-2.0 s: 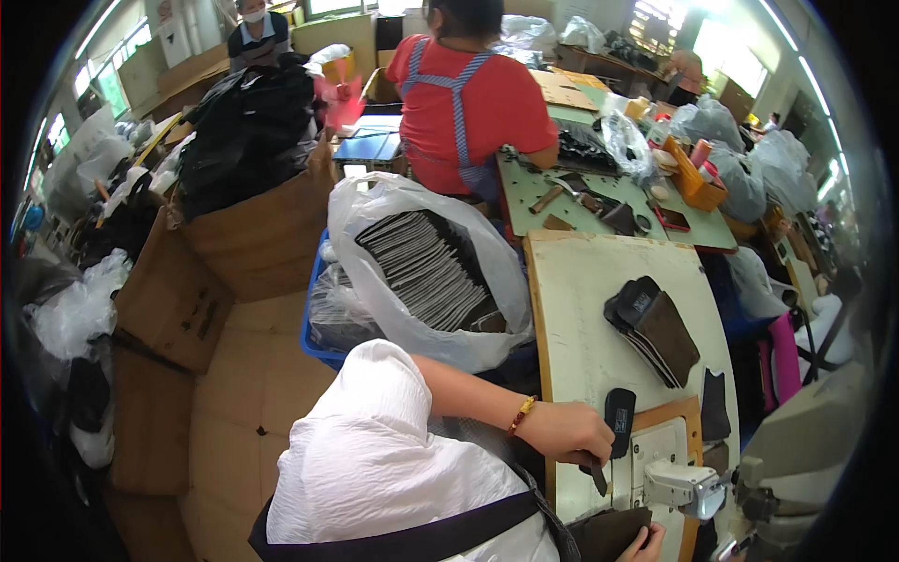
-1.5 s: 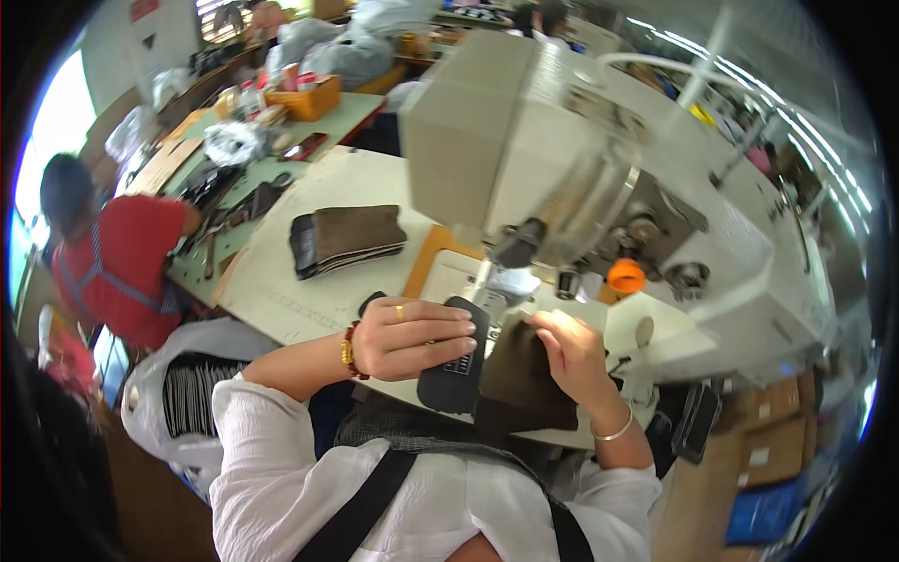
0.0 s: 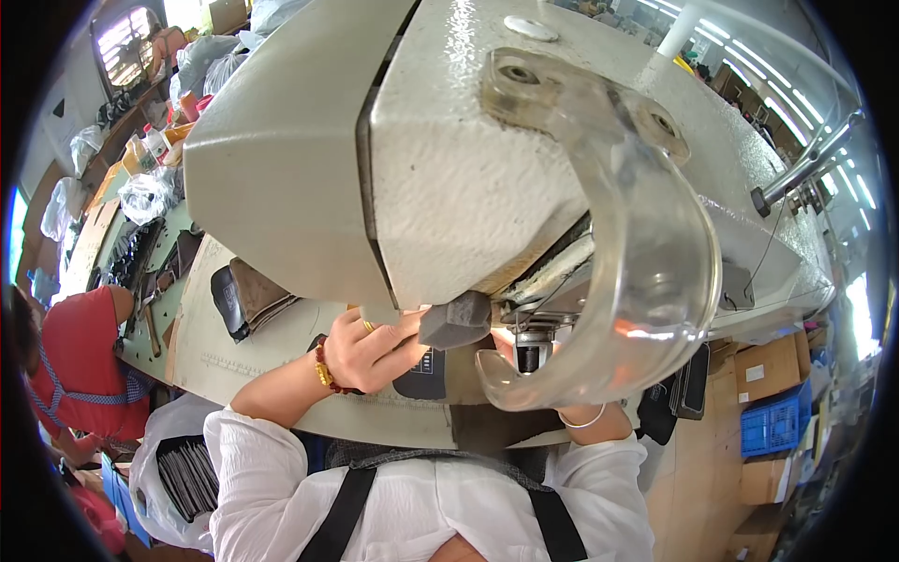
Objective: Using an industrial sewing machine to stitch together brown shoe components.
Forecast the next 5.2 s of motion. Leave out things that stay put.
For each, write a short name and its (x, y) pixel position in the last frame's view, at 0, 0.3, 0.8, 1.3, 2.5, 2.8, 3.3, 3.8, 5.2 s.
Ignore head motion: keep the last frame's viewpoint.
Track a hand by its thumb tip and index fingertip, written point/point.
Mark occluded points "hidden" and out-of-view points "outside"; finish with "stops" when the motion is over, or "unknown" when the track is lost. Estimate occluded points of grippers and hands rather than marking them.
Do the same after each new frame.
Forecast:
black shoe piece with white logo: (423, 365) (423, 366) (424, 364) (423, 364) (425, 359) (423, 357) (395, 339) (408, 358) (430, 366)
brown leather shoe panel: (471, 374) (466, 376) (464, 376) (464, 375) (468, 369) (467, 365) (444, 365) (451, 368) (468, 350)
left hand: (405, 336)/(416, 333) (406, 336)/(410, 337) (412, 338)/(401, 339) (405, 337)/(407, 339) (408, 330)/(426, 316) (405, 332)/(431, 312) (399, 338)/(416, 309) (392, 346)/(420, 322) (410, 348)/(430, 341)
right hand: (492, 368)/(491, 360) (494, 356)/(491, 350) (495, 356)/(490, 343) (494, 357)/(489, 339) (490, 358)/(483, 323) (484, 361)/(478, 322) (471, 381)/(450, 355) (472, 385)/(462, 377) (477, 369)/(466, 365)

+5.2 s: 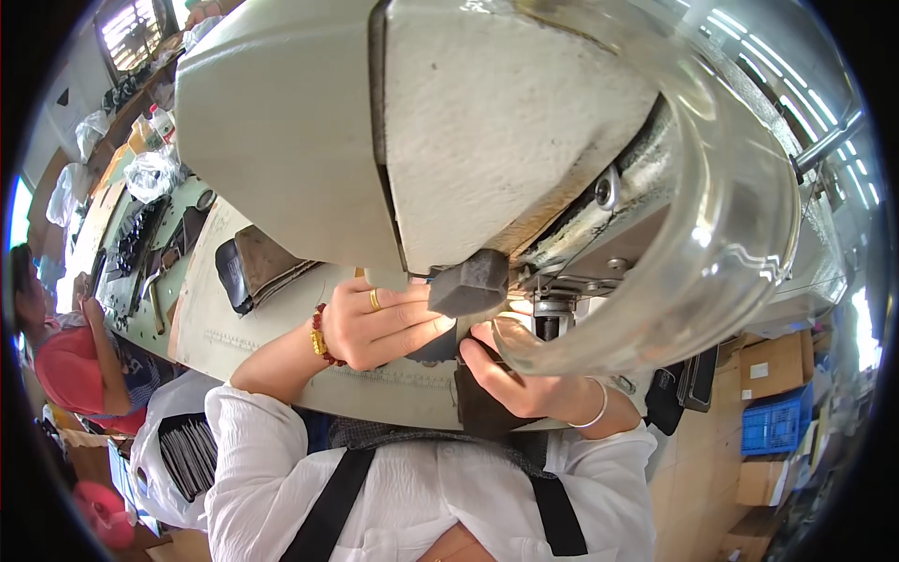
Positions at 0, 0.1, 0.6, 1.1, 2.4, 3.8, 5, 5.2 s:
black shoe piece with white logo: (438, 341) (439, 344) (439, 330) (434, 288) hidden (476, 264) (276, 265) (246, 282)
brown leather shoe panel: (478, 326) (479, 325) (492, 323) (490, 321) hidden (517, 230) (313, 205) (279, 219)
left hand: (417, 323)/(439, 315) (424, 328)/(440, 315) (432, 337)/(443, 318) (435, 338)/(442, 324) (416, 305)/(426, 300) (470, 254)/(456, 251) (284, 203)/(286, 195) (253, 217)/(255, 209)
right hand: (487, 347)/(476, 342) (483, 352)/(472, 346) (475, 362)/(473, 352) (477, 351)/(470, 343) (508, 287)/(471, 287) (515, 272)/(480, 259) (520, 360)/(531, 318) (513, 366)/(519, 326)

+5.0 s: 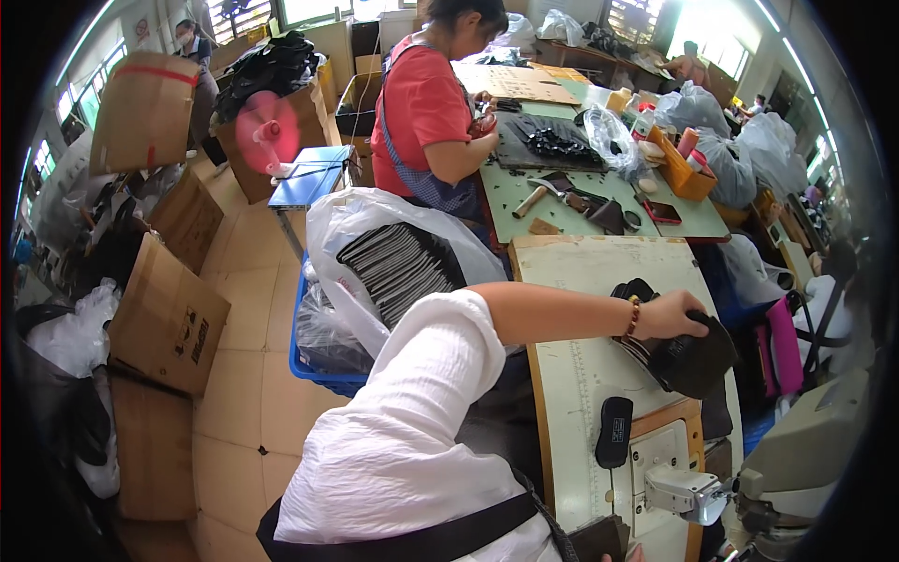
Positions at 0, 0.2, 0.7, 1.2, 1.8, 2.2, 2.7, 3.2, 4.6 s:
black shoe piece with white logo: (671, 357) (651, 334) (644, 249) (625, 294) (635, 302) stops
brown leather shoe panel: (705, 358) (689, 335) (689, 282) (657, 336) (667, 342) stops
left hand: (701, 334)/(702, 329) (685, 311)/(682, 303) (668, 236)/(673, 237) (645, 291)/(649, 277) (637, 302)/(654, 288) (637, 330)/(659, 319) (631, 379)/(660, 375) (607, 405)/(632, 408) (607, 424)/(610, 422)
right hand: (605, 551)/(638, 544) (600, 548)/(631, 538) (578, 549)/(625, 539) (510, 523)/(519, 515) (324, 460)/(291, 435) (282, 424)/(286, 391) (295, 465)/(295, 436) (299, 462)/(306, 435) (599, 549)/(621, 538)

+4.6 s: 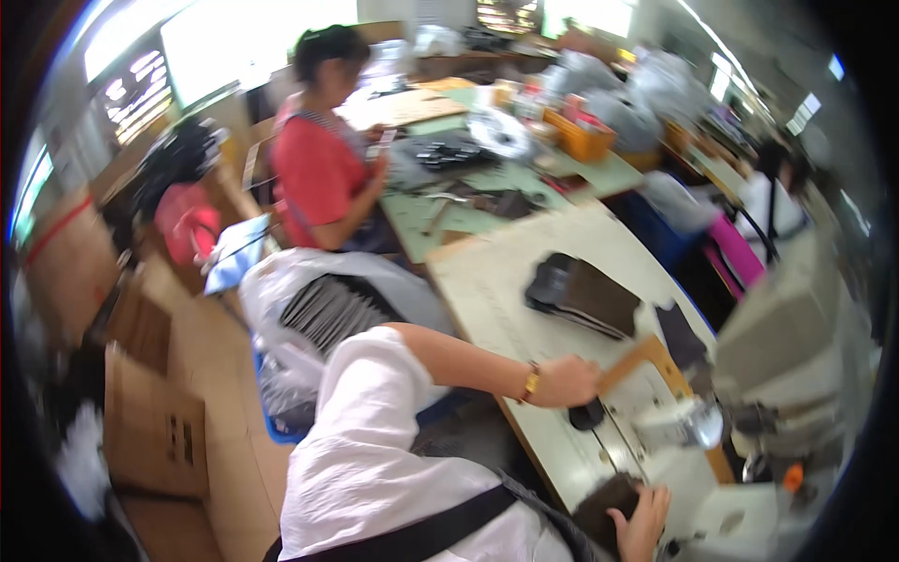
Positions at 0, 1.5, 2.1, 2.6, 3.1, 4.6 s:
black shoe piece with white logo: (586, 409) hidden (673, 473) (650, 457) (647, 450) (648, 441)
brown leather shoe panel: (612, 507) (692, 481) (714, 472) (639, 495) (608, 486) (603, 483)
left hand: (576, 392)/(579, 389) (680, 460)/(679, 444) (680, 456)/(678, 442) (657, 440)/(686, 435) (654, 429)/(672, 431) (656, 422)/(670, 421)
right hand: (620, 507)/(638, 489) (715, 448)/(715, 439) (712, 450)/(713, 432) (682, 466)/(688, 455) (675, 460)/(692, 450) (696, 487)/(691, 464)

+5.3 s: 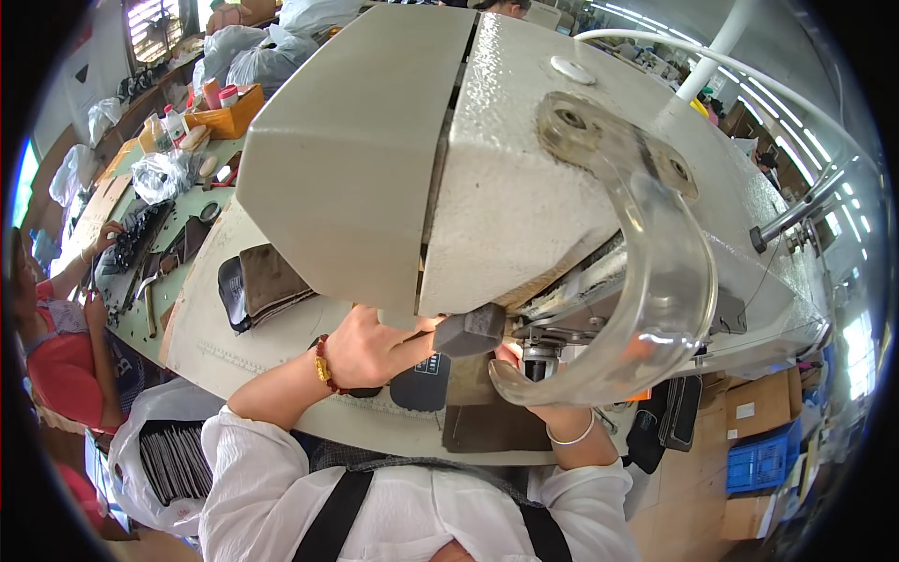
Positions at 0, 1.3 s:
left hand: (419, 342)/(434, 331) (419, 358)/(434, 350)
right hand: (528, 331)/(511, 318) (467, 408)/(460, 393)

